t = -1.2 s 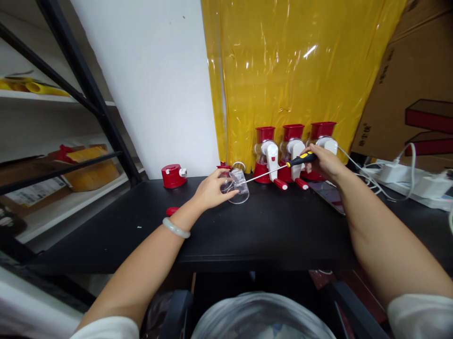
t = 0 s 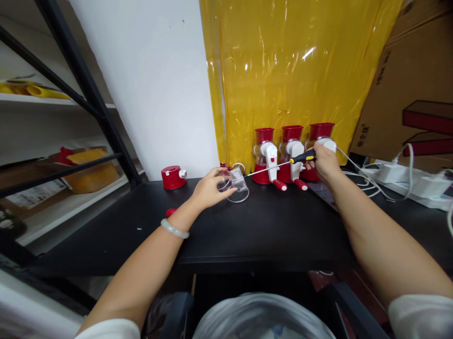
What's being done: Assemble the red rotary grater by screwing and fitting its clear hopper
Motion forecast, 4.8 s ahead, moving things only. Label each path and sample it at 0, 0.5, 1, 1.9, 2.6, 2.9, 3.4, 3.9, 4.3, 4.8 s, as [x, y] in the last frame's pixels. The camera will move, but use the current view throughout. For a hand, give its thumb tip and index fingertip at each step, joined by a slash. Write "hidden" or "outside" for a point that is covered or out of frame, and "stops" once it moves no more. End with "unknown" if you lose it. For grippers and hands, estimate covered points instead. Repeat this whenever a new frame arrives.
black and yellow screwdriver: [292, 161] [295, 158] [299, 152] [295, 154] [296, 154] [297, 154] [294, 155] [289, 159] [283, 162] [282, 163]
left hand: [235, 190]/[233, 179] [233, 186]/[225, 187] [229, 181]/[220, 186] [231, 182]/[218, 187] [230, 180]/[218, 185] [230, 178]/[222, 182] [230, 181]/[228, 181] [219, 170]/[212, 165] [227, 175]/[226, 180] [234, 181]/[232, 181]
right hand: [313, 139]/[309, 153] [318, 138]/[312, 151] [329, 133]/[319, 147] [324, 136]/[316, 149] [326, 136]/[317, 148] [327, 135]/[318, 149] [325, 136]/[315, 148] [318, 138]/[307, 150] [312, 140]/[303, 152] [312, 140]/[303, 152]

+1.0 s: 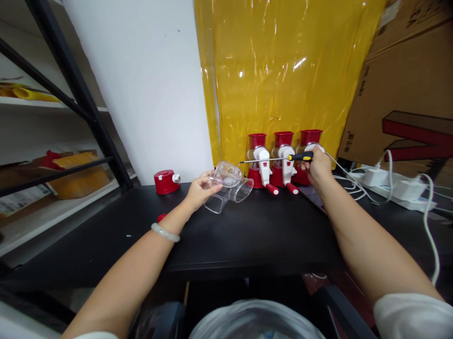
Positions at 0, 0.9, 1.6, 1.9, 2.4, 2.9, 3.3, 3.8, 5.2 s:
black and yellow screwdriver: [290, 157] [286, 159] [287, 160] [288, 159] [286, 161] [280, 164] [275, 167] stops
left hand: [222, 186]/[213, 191] [224, 186]/[211, 192] [223, 185]/[212, 190] [223, 183]/[216, 187] [223, 186]/[222, 186] [212, 175]/[206, 170] [219, 180]/[219, 185] [227, 186]/[225, 185] [224, 187]/[223, 187]
right hand: [316, 140]/[309, 153] [312, 143]/[305, 155] [314, 142]/[307, 154] [315, 142]/[307, 155] [313, 143]/[304, 154] [307, 145]/[298, 156] [301, 146]/[293, 158] stops

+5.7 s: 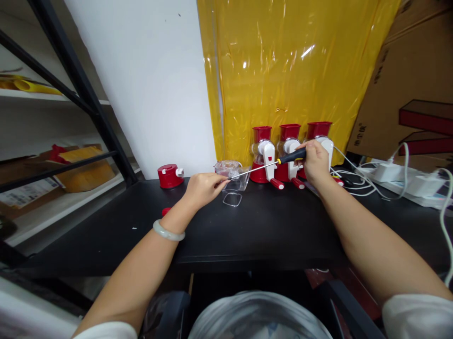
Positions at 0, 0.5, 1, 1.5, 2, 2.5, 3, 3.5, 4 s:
black and yellow screwdriver: [279, 161] [288, 154] [292, 152] [298, 152] [296, 155] stops
left hand: [227, 182]/[228, 181] [232, 180]/[210, 158] [241, 188]/[218, 165] [237, 191]/[221, 172] [232, 190]/[224, 164] [232, 192]/[227, 166] stops
right hand: [307, 140]/[300, 149] [319, 139]/[309, 147] [323, 143]/[316, 147] [328, 144]/[322, 146] [326, 144]/[319, 147] stops

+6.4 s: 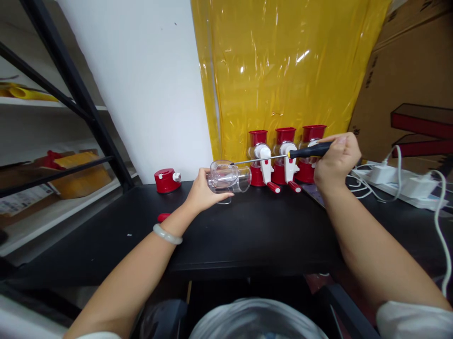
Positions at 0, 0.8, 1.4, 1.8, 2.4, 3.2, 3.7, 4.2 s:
clear plastic hopper: [228, 179] [227, 184] [228, 187] [227, 186] [227, 184] [228, 184] [227, 186] [226, 188]
black and yellow screwdriver: [288, 153] [278, 147] [282, 143] [281, 143] [286, 139] [293, 142] [291, 143] [289, 145]
left hand: [230, 194]/[212, 174] [228, 198]/[218, 174] [227, 202]/[220, 174] [226, 201]/[218, 173] [227, 201]/[216, 173] [226, 199]/[215, 175] [227, 198]/[220, 176] [226, 181]/[222, 171]

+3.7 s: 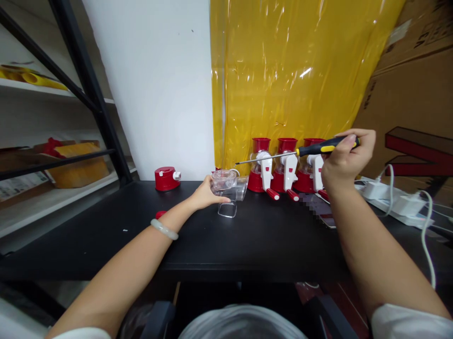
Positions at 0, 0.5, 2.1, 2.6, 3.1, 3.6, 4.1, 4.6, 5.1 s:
black and yellow screwdriver: [295, 153] [293, 154] [281, 160] [279, 159] [301, 158] [300, 159] [299, 159] [297, 160] [295, 161]
left hand: [228, 200]/[222, 178] [229, 184]/[226, 174] [221, 180]/[223, 180] [222, 181]/[221, 172] [229, 197]/[226, 179] stops

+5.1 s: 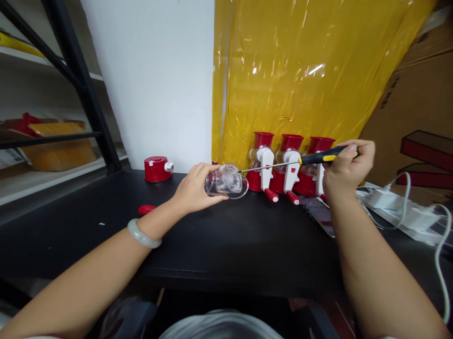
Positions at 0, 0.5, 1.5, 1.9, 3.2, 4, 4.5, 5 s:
black and yellow screwdriver: [300, 160] [297, 161] [291, 163] [289, 163] hidden [287, 165] stops

